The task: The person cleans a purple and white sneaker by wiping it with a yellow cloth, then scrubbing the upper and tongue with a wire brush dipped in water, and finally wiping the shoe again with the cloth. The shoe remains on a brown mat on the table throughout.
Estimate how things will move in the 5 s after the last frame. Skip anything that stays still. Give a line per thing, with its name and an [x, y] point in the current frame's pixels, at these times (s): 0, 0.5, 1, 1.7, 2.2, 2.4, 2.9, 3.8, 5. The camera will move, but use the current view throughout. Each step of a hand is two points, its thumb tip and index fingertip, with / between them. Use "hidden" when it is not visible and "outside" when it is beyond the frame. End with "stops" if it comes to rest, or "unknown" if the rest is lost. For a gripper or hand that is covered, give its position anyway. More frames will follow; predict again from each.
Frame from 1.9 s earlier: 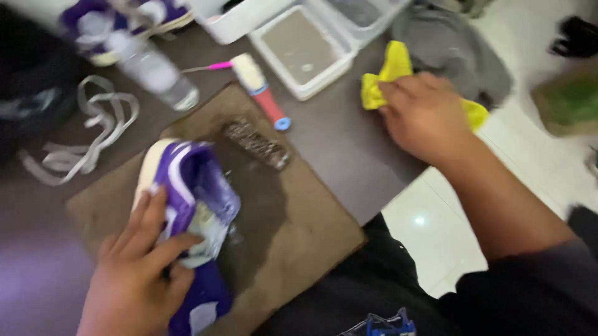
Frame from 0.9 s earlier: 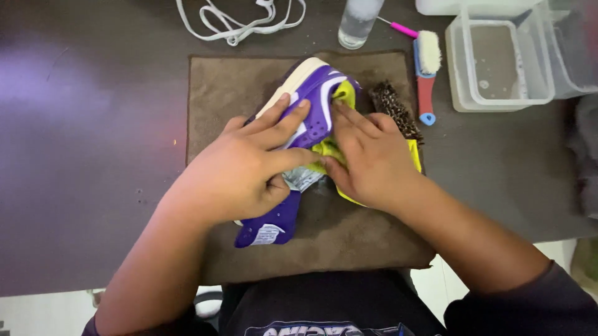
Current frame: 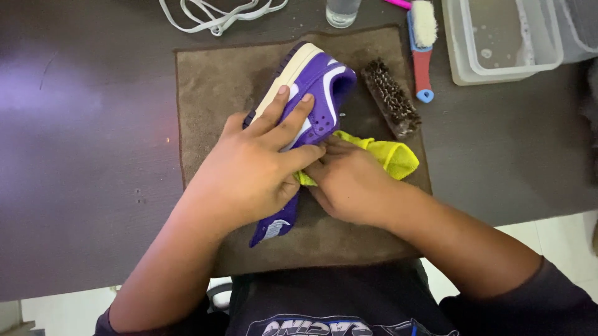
yellow cloth: [374, 157] [352, 183] [330, 172] [362, 152] [340, 152] [331, 151] [341, 153] [355, 174] [328, 178]
left hand: [289, 172]/[314, 152] [277, 170]/[316, 155] [271, 168]/[313, 145] [285, 179]/[296, 166] [282, 180]/[311, 148] [280, 181]/[315, 145] [283, 182]/[287, 164] [263, 170]/[294, 163] [270, 167]/[307, 152]
right hand: [310, 186]/[306, 166] [336, 176]/[330, 171] [323, 148]/[326, 140] [317, 192]/[313, 180] [360, 125]/[360, 131] [353, 128]/[350, 128] [289, 197]/[294, 178] [374, 168]/[354, 143] [323, 181]/[322, 178]

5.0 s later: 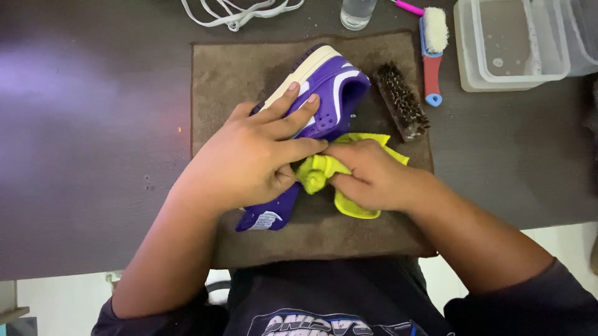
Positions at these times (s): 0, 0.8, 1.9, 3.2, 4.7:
unlaced purple and white sneaker: [301, 126] [300, 122] [310, 127] [294, 165] [273, 106]
yellow cloth: [341, 170] [374, 120] [524, 180] outside outside
left hand: [282, 159]/[319, 146] [288, 166]/[319, 147] [282, 161]/[319, 144] [270, 163]/[314, 169] [254, 100]/[276, 75]
right hand: [332, 176]/[331, 173] [317, 145]/[308, 115] [540, 171]/[515, 131] [373, 144]/[371, 92] [375, 79]/[380, 66]

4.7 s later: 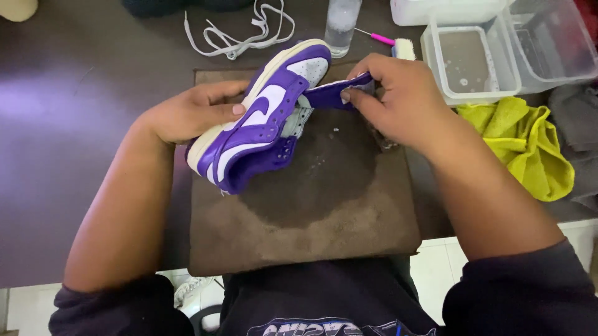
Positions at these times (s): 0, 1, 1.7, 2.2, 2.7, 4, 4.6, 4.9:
unlaced purple and white sneaker: [262, 117] [280, 108] [290, 102] [291, 107] [289, 107] [289, 109] [270, 112] [277, 110]
brown wooden bristle brush: [383, 138] [373, 105] [430, 89] [486, 49] [457, 58] [552, 19] [530, 29] [527, 32]
left hand: [244, 110]/[265, 91] [269, 151]/[274, 98] [282, 151]/[270, 112] [281, 153]/[273, 119] [281, 156]/[273, 116] [279, 151]/[274, 114] [261, 160]/[250, 110] [260, 160]/[258, 106]
right hand: [349, 94]/[353, 83] [350, 117]/[385, 80] [434, 94]/[450, 66] [495, 12]/[493, 27] [457, 56]/[475, 64] [546, 37]/outside [519, 48]/[591, 8] [523, 46]/[589, 9]

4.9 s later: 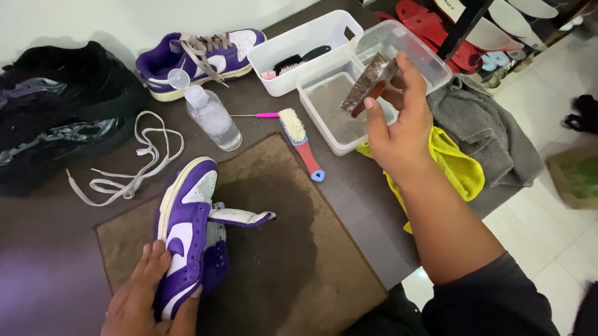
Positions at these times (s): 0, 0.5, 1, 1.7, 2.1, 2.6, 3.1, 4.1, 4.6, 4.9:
left hand: [193, 299]/[165, 249] [199, 287]/[168, 251] [200, 289]/[168, 251] [200, 288]/[168, 252] [199, 289]/[167, 250] [200, 287]/[167, 250] [198, 288]/[167, 253] [200, 290]/[168, 251] [199, 289]/[171, 254] [195, 291]/[169, 254]
right hand: [372, 100]/[401, 58] [370, 101]/[402, 61] [371, 103]/[401, 62] [370, 103]/[400, 61] [369, 105]/[399, 63] [378, 103]/[414, 64] [376, 107]/[406, 69] [382, 107]/[415, 71] [367, 110]/[383, 71] [371, 106]/[394, 71]

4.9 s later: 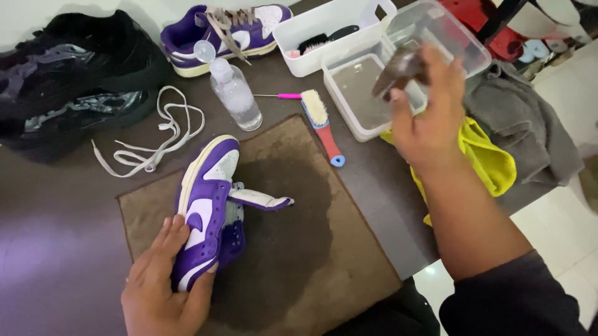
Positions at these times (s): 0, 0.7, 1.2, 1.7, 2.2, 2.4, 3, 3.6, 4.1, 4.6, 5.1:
unlaced purple and white sneaker: [207, 215] [207, 216] [207, 218] [206, 216] [197, 214] [193, 216] [191, 217] [187, 215] [190, 214] [209, 212] [208, 209]
brown wooden bristle brush: [400, 73] [407, 71] [407, 72] [398, 76] [360, 143] [262, 220] [242, 239] [234, 230] [238, 231] [241, 232] [244, 233]
left hand: [209, 265]/[186, 227] [210, 269]/[186, 228] [209, 270]/[185, 230] [210, 269]/[185, 230] [197, 261]/[177, 228] [192, 260]/[174, 229] [199, 262]/[178, 228] [197, 261]/[178, 228] [198, 261]/[181, 227] [215, 258]/[195, 230] [208, 259]/[193, 228]
right hand: [398, 90]/[428, 52] [408, 94]/[446, 53] [409, 93]/[443, 54] [399, 94]/[425, 52] [377, 169]/[428, 112] [280, 241]/[300, 209] [255, 245]/[250, 215] [239, 233]/[240, 217] [244, 217]/[225, 207] [252, 238]/[251, 217] [255, 246]/[233, 228]

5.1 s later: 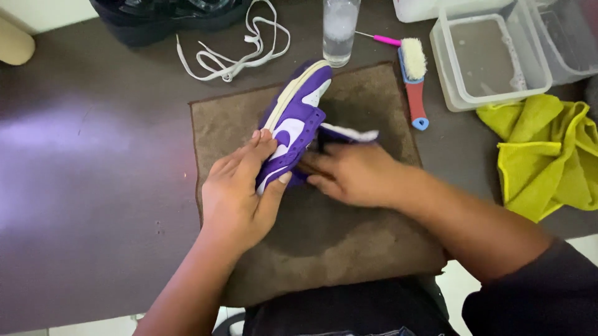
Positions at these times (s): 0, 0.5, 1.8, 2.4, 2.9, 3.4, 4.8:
brown wooden bristle brush: [306, 166] [319, 139] [323, 141] [320, 150] [318, 158] hidden [302, 191]
right hand: [314, 182]/[297, 158] [322, 157]/[315, 140] [327, 160]/[325, 144] [318, 162]/[324, 150] [323, 172]/[311, 156] [315, 172]/[318, 163] [305, 209]/[301, 188]

